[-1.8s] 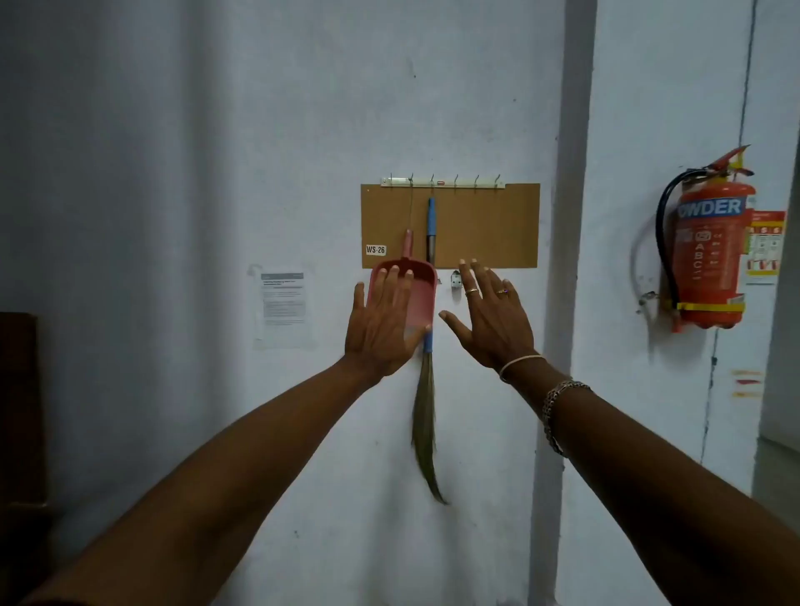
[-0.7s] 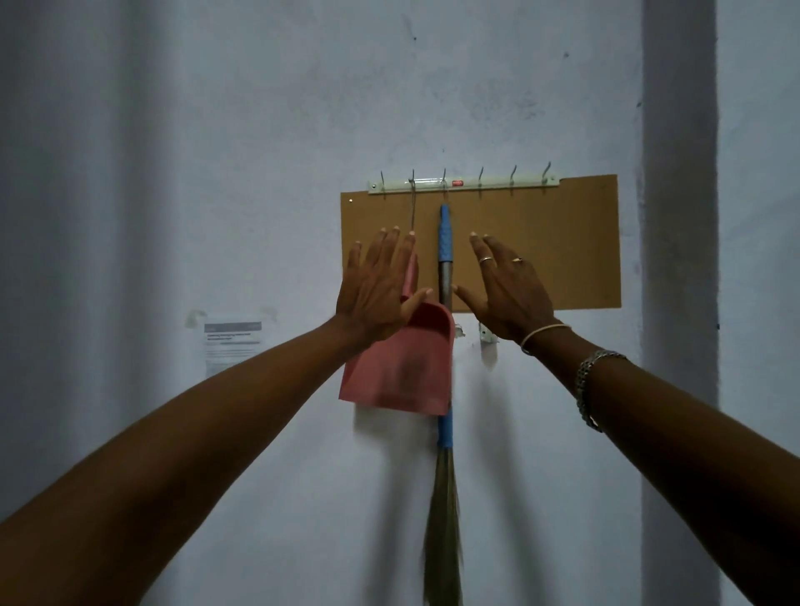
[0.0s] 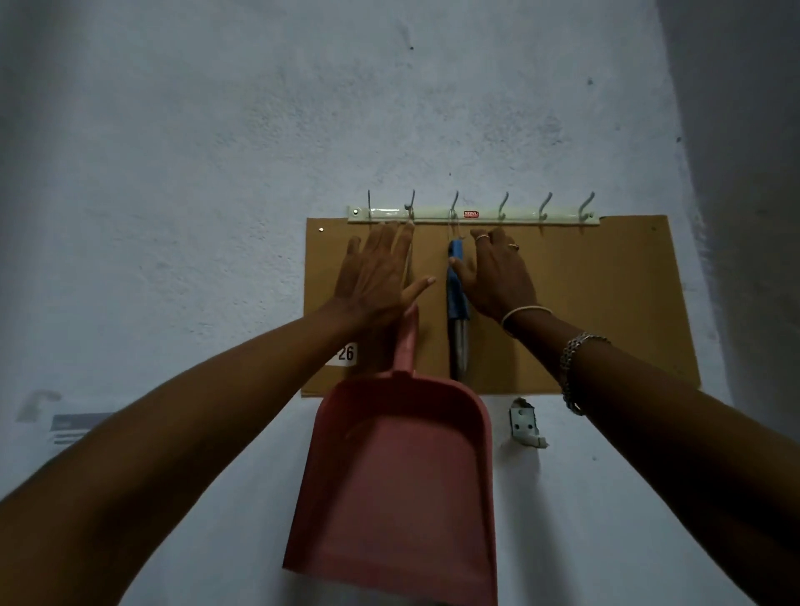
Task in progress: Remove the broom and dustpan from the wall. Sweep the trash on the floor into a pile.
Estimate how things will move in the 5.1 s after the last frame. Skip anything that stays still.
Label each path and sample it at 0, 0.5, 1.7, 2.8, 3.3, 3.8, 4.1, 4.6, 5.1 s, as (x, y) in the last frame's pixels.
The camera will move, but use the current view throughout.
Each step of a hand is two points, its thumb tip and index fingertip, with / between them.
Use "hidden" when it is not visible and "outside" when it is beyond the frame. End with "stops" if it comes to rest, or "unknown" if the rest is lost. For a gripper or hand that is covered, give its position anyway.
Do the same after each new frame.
pink plastic dustpan: (398, 472) (398, 452) (404, 487) outside outside hidden hidden hidden hidden
grass broom with blue handle: (459, 356) (459, 354) (484, 409) outside hidden hidden hidden hidden hidden
left hand: (431, 276)/(405, 226) (415, 229)/(400, 230) (416, 231)/(415, 234) outside outside unknown
right hand: (454, 257)/(476, 240) (443, 233)/(460, 233) (466, 224)/(475, 227) outside unknown

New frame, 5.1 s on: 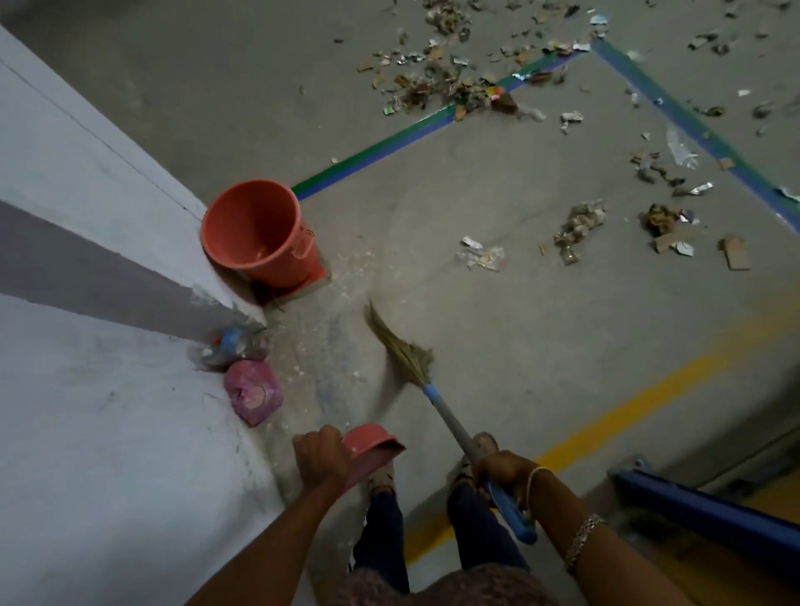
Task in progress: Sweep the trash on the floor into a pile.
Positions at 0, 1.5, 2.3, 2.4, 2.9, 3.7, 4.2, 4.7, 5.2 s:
pink plastic dustpan: (371, 450) (332, 428) (355, 378) (354, 377) (349, 385) (363, 345) (387, 273) (427, 219) (425, 180)
grass broom with blue handle: (436, 400) (376, 412) (393, 419) (401, 416) (445, 410) (472, 371) (500, 307) (607, 241) (513, 233)
left hand: (359, 455)/(340, 459) (354, 481)/(353, 490) (351, 437)/(352, 446) (344, 438)/(345, 443) (326, 428)/(316, 416) (315, 376)/(313, 381) (367, 308)/(336, 291) (413, 255)/(376, 226) (412, 203)/(375, 178)
right hand: (481, 486)/(484, 488) (344, 463)/(355, 469) (381, 456)/(399, 424) (391, 461)/(421, 435) (456, 459)/(462, 467) (494, 438)/(504, 445) (525, 353)/(534, 358) (603, 295)/(610, 300) (552, 275)/(555, 276)

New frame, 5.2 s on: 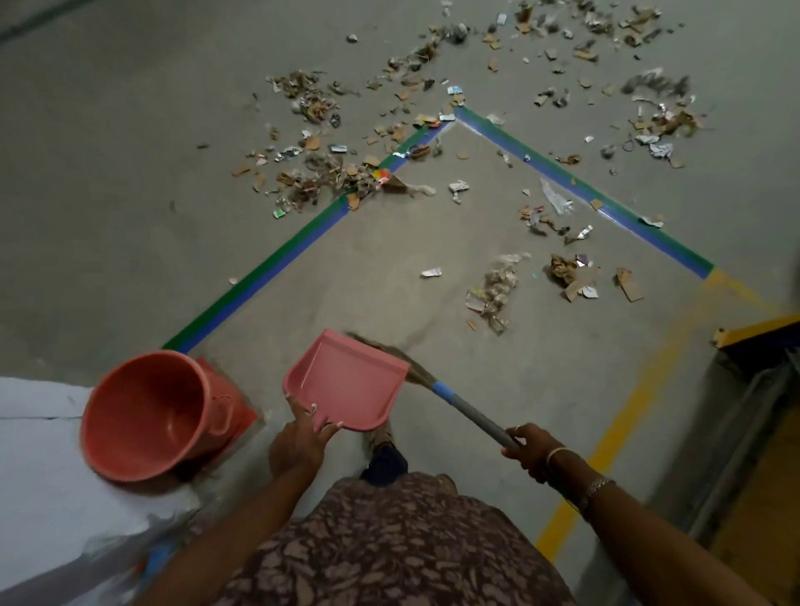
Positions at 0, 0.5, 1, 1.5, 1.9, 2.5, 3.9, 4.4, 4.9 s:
pink plastic dustpan: (345, 382) (340, 327) (381, 303) (436, 284) (446, 276) (430, 293) (238, 280) (193, 283) (162, 278)
grass broom with blue handle: (452, 400) (510, 320) (507, 339) (586, 273) (563, 260) (539, 272) (377, 225) (275, 196) (213, 237)
left hand: (338, 420)/(287, 396) (327, 360)/(285, 331) (365, 332)/(324, 300) (429, 313)/(378, 291) (444, 307)/(392, 282) (429, 322)/(375, 298) (235, 313)/(194, 300) (195, 311)/(148, 305) (158, 301)/(111, 303)
right hand: (506, 450)/(508, 441) (518, 375)/(527, 372) (564, 388)/(565, 380) (618, 319)/(621, 321) (595, 314)/(600, 301) (566, 310)/(566, 306) (389, 258)/(401, 256) (309, 225)/(317, 212) (238, 251)/(251, 250)

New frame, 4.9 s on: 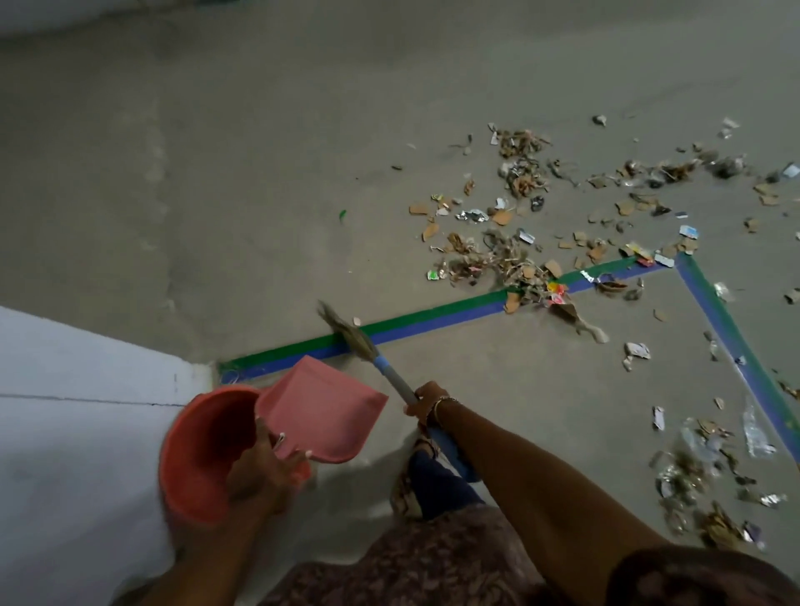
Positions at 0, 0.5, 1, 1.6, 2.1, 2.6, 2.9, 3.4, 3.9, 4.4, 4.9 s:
pink plastic dustpan: (320, 410) (343, 328) (301, 272) (269, 249) (293, 234) (284, 220) (268, 202) (265, 160) (298, 144) (272, 123) (246, 116)
grass broom with blue handle: (388, 372) (502, 324) (418, 259) (342, 256) (477, 282) (403, 210) (338, 182) (374, 176) (464, 202) (401, 155) (313, 123)
paper and cardboard scraps: (500, 259) (504, 245) (473, 214) (446, 186) (456, 185) (503, 250) (503, 250) (503, 250) (516, 229) (490, 197) (490, 197)
left hand: (306, 447)/(261, 415) (328, 361)/(294, 321) (285, 300)/(259, 276) (248, 267)/(228, 232) (269, 249)/(255, 211) (262, 236)/(249, 200) (245, 217)/(227, 184) (242, 173)/(222, 142) (274, 152)/(263, 118) (247, 130)/(242, 97) (220, 122)/(213, 91)
right hand: (406, 411)/(418, 406) (493, 365)/(500, 369) (416, 299)/(421, 303) (348, 289)/(354, 298) (444, 309)/(447, 318) (386, 252)/(404, 249) (335, 214)/(345, 216) (369, 201)/(371, 208) (435, 225)/(437, 233) (375, 182)/(397, 189) (305, 144)/(320, 151)

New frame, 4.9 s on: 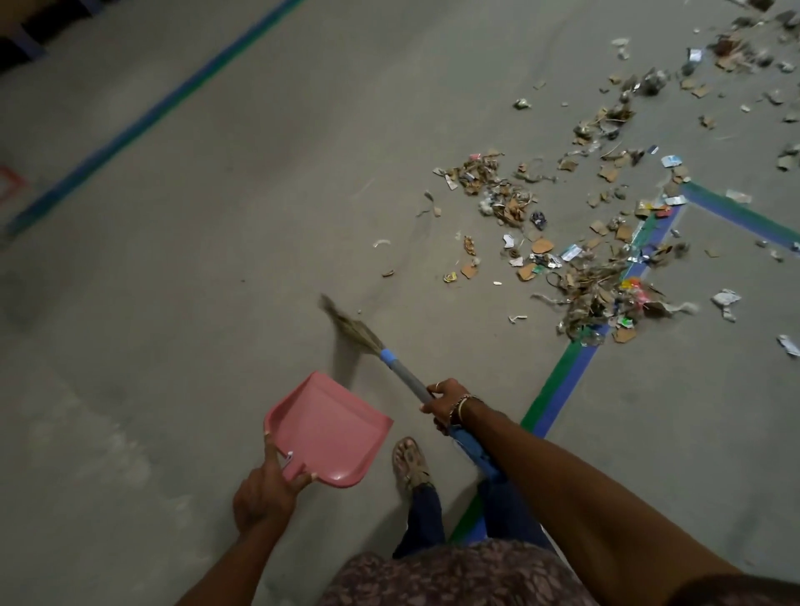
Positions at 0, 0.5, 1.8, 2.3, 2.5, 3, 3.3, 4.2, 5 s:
pink plastic dustpan: (328, 430) (328, 406) (338, 283) (379, 253) (394, 239) (391, 206) (376, 187) (399, 156) (405, 135)
grass broom with blue handle: (400, 370) (525, 343) (430, 250) (589, 246) (611, 237) (481, 198) (445, 182) (560, 162) (493, 132)
paper and cardboard scraps: (600, 297) (597, 289) (617, 228) (631, 217) (634, 209) (608, 280) stops
left hand: (315, 472)/(265, 433) (314, 447)/(270, 405) (324, 316)/(277, 278) (362, 276)/(324, 237) (376, 259)/(341, 219) (372, 224)/(348, 183) (357, 201)/(335, 161) (377, 170)/(363, 130) (389, 147)/(363, 113)
right hand: (424, 410)/(430, 394) (499, 373)/(508, 380) (436, 282)/(439, 287) (560, 276)/(562, 280) (579, 268)/(584, 272) (478, 238)/(493, 230) (457, 222)/(469, 216) (526, 210)/(544, 206) (484, 159)/(499, 163)

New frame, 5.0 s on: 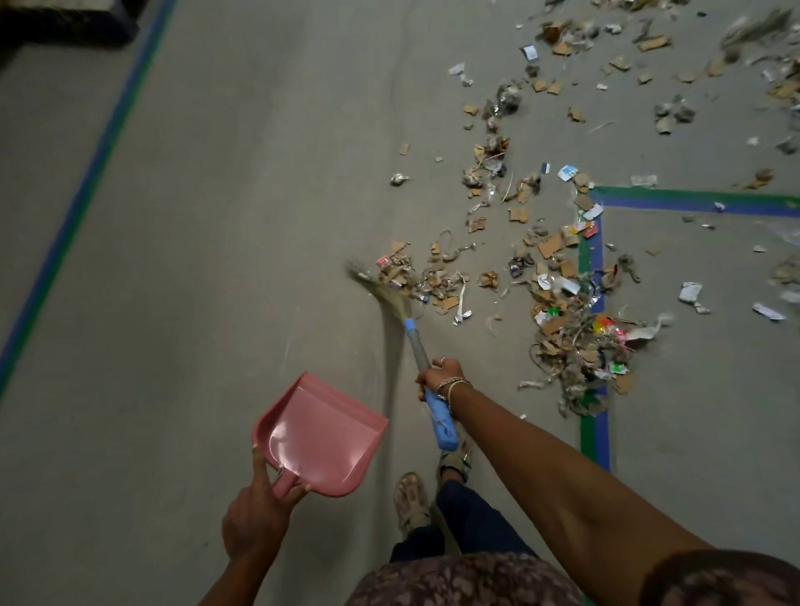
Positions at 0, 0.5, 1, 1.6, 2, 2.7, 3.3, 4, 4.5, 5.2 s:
pink plastic dustpan: (319, 435) (355, 403) (375, 409) (381, 443) (403, 470) (404, 471) (481, 489) (506, 521) (510, 575) outside
grass broom with blue handle: (414, 337) (565, 317) (497, 355) (578, 399) (605, 431) (536, 414) (610, 437) (709, 447) (687, 518) (711, 592)
paper and cardboard scraps: (578, 331) (585, 301) (608, 328) (601, 319) (605, 323) (605, 323) (605, 323) (656, 345) (707, 400) (700, 434)
left hand: (310, 480)/(251, 444) (340, 446)/(288, 400) (356, 450)/(310, 395) (363, 486)/(318, 425) (380, 512)/(341, 440) (387, 521)/(335, 463) (468, 540)/(410, 474) (491, 572)/(432, 506) outside/(432, 560) outside
right hand: (425, 388)/(439, 364) (547, 363)/(551, 366) (504, 428)/(517, 405) (552, 440)/(560, 439) (595, 505)/(614, 483) (533, 475)/(538, 462) (638, 544)/(641, 507) (707, 507)/(714, 497) outside/(734, 587) outside

